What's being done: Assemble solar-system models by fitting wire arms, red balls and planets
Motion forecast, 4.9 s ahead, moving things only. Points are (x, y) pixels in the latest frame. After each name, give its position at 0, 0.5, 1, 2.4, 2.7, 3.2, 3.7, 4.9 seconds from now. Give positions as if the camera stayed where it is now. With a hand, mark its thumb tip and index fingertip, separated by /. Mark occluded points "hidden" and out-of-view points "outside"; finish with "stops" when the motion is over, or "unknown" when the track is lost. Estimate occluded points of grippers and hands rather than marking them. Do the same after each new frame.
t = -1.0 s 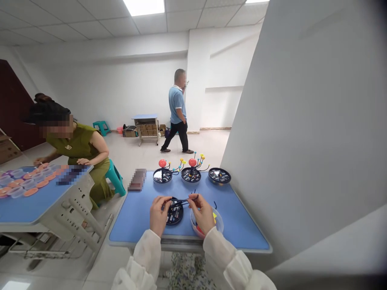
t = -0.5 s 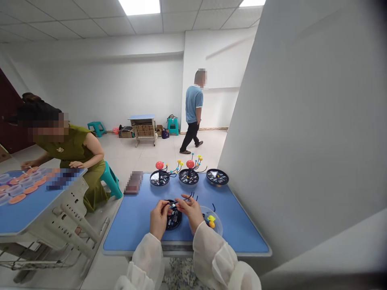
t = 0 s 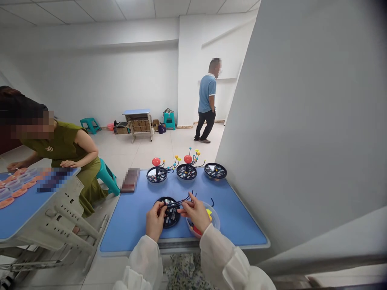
short black wire arm: hidden hidden hidden (234, 210) (235, 220) (234, 223) (235, 224) (210, 242)
black arm connector: hidden hidden hidden hidden hidden hidden (196, 221) (191, 245)
left hand: (166, 204)/(167, 205) (165, 206)/(165, 203) (184, 217)/(188, 215) (193, 214)/(195, 216) (190, 201)/(192, 204) (188, 215)/(190, 216) (196, 223)/(197, 221) (191, 248)/(192, 241)
right hand: (180, 200)/(183, 191) (213, 212)/(206, 210) (216, 217)/(209, 222) (236, 213)/(230, 207) (238, 217)/(229, 216) (235, 219)/(230, 221) (239, 221)/(234, 220) (208, 241)/(208, 236)

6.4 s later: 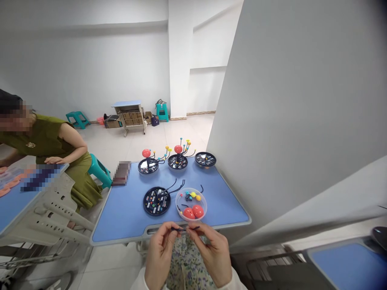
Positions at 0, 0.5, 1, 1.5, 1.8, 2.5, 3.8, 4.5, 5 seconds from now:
short black wire arm: (190, 229) (186, 231) (186, 232) (181, 227) (169, 198) (162, 188) (162, 190) hidden hidden
black arm connector: (178, 229) (177, 230) (177, 232) (175, 227) (164, 200) (156, 189) (158, 192) hidden hidden
left hand: (175, 230)/(179, 227) (175, 229)/(179, 227) (177, 231)/(181, 229) (176, 226)/(179, 225) (162, 204)/(164, 195) (156, 190)/(158, 190) (157, 194)/(158, 194) (155, 197)/(152, 193) (175, 210)/(178, 205)
right hand: (189, 230)/(188, 227) (187, 233)/(184, 230) (188, 232)/(185, 233) (183, 224)/(179, 227) (169, 199)/(165, 199) (161, 187)/(158, 190) (162, 193)/(158, 190) (198, 198)/(194, 200) (186, 199)/(184, 199)

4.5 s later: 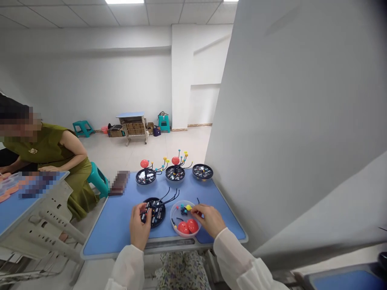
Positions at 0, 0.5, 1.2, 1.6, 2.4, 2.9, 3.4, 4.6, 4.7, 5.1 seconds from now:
curved black wire arm: hidden hidden (199, 200) (199, 202) (202, 212) (191, 227) (180, 234) (178, 238) (178, 237) (168, 241)
black arm connector: hidden hidden hidden hidden (185, 208) (174, 224) (166, 238) (170, 244) (169, 244) (160, 244)
left hand: (149, 208)/(147, 203) (169, 222)/(173, 218) (175, 220)/(179, 217) (180, 210)/(184, 212) (184, 209)/(187, 209) (175, 223)/(175, 222) (167, 237)/(169, 235) (170, 243)/(174, 243) (169, 242)/(174, 242) (161, 245)/(164, 242)
right hand: (193, 211)/(189, 213) (181, 211)/(180, 212) (199, 197)/(198, 198) (199, 198)/(199, 202) (204, 206)/(201, 209) (195, 224)/(189, 220) (180, 233)/(182, 232) (175, 236)/(177, 240) (174, 236)/(176, 239) (168, 243)/(167, 237)

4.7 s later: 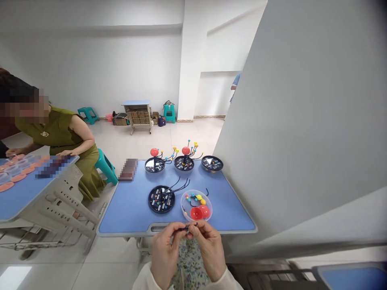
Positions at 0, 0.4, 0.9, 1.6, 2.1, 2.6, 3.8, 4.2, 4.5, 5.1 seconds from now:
curved black wire arm: (192, 225) (181, 227) (176, 223) (177, 214) (183, 210) (188, 201) hidden hidden hidden hidden
black arm connector: (182, 230) (173, 229) (169, 225) (172, 218) (177, 213) hidden hidden hidden hidden hidden
bent black wire arm: (207, 192) (207, 192) (209, 191) (218, 192) hidden hidden (207, 195) (214, 211) (206, 220) (200, 223)
black arm connector: hidden hidden hidden hidden hidden hidden (195, 202) (189, 218) (186, 223) (185, 225)
left hand: (183, 228)/(187, 228) (173, 230)/(176, 227) (171, 224)/(172, 222) (173, 220)/(172, 215) (178, 214)/(178, 210) (190, 202)/(188, 203) (200, 202)/(199, 197) (189, 218)/(190, 213) (186, 224)/(186, 219) (185, 228)/(185, 222)
right hand: (190, 224)/(190, 226) (181, 229)/(179, 223) (208, 193)/(207, 194) (220, 190)/(216, 193) (196, 193)/(192, 196) (196, 195)/(194, 198) (197, 196)/(198, 200) (218, 208)/(205, 209) (211, 217)/(200, 215) (207, 223)/(201, 217)

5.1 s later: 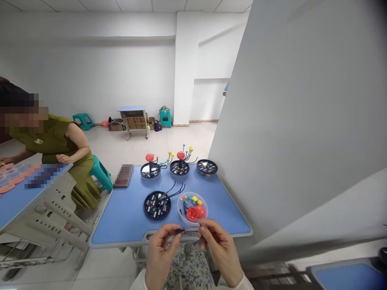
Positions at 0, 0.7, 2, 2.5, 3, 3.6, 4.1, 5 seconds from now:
bent black wire arm: (195, 228) (199, 232) (191, 225) (192, 228) (185, 223) (168, 191) (169, 190) (164, 197)
black arm connector: (180, 230) (181, 235) (180, 231) (181, 235) (174, 229) (160, 194) (160, 193) (155, 198)
left hand: (180, 233)/(180, 228) (180, 237)/(182, 231) (181, 231)/(183, 227) (182, 236)/(187, 234) (175, 230)/(177, 224) (157, 194)/(159, 192) (158, 194)/(160, 193) (151, 195)/(152, 196)
right hand: (200, 227)/(196, 221) (195, 232)/(196, 230) (194, 224)/(192, 216) (189, 227)/(190, 236) (181, 223)/(180, 229) (166, 196)/(167, 186) (167, 195)/(167, 186) (161, 197)/(159, 198)

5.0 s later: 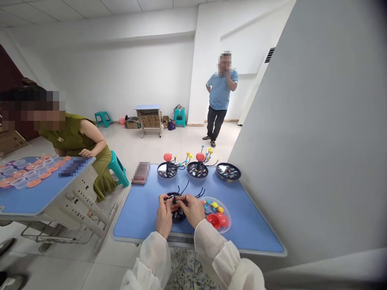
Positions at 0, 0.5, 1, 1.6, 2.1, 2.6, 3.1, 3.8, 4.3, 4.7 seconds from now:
curved black wire arm: hidden hidden hidden hidden hidden hidden hidden hidden (209, 202) (197, 221)
black arm connector: (172, 199) (175, 199) (178, 198) (176, 199) (176, 199) (176, 199) (179, 203) stops
left hand: (168, 196)/(169, 197) (173, 194)/(173, 194) (176, 197)/(175, 196) (176, 201)/(177, 198) (176, 197)/(177, 196) (177, 199)/(177, 200) (176, 201)/(176, 198) (174, 221)/(175, 215) (193, 221)/(193, 217) (192, 222)/(194, 225)
right hand: (178, 199)/(176, 200) (187, 194)/(184, 193) (187, 197)/(184, 196) (182, 194)/(181, 198) (181, 196)/(178, 199) (181, 199)/(178, 192) (215, 196)/(213, 192) (204, 213)/(205, 217) (211, 207)/(207, 205) (197, 223)/(193, 225)

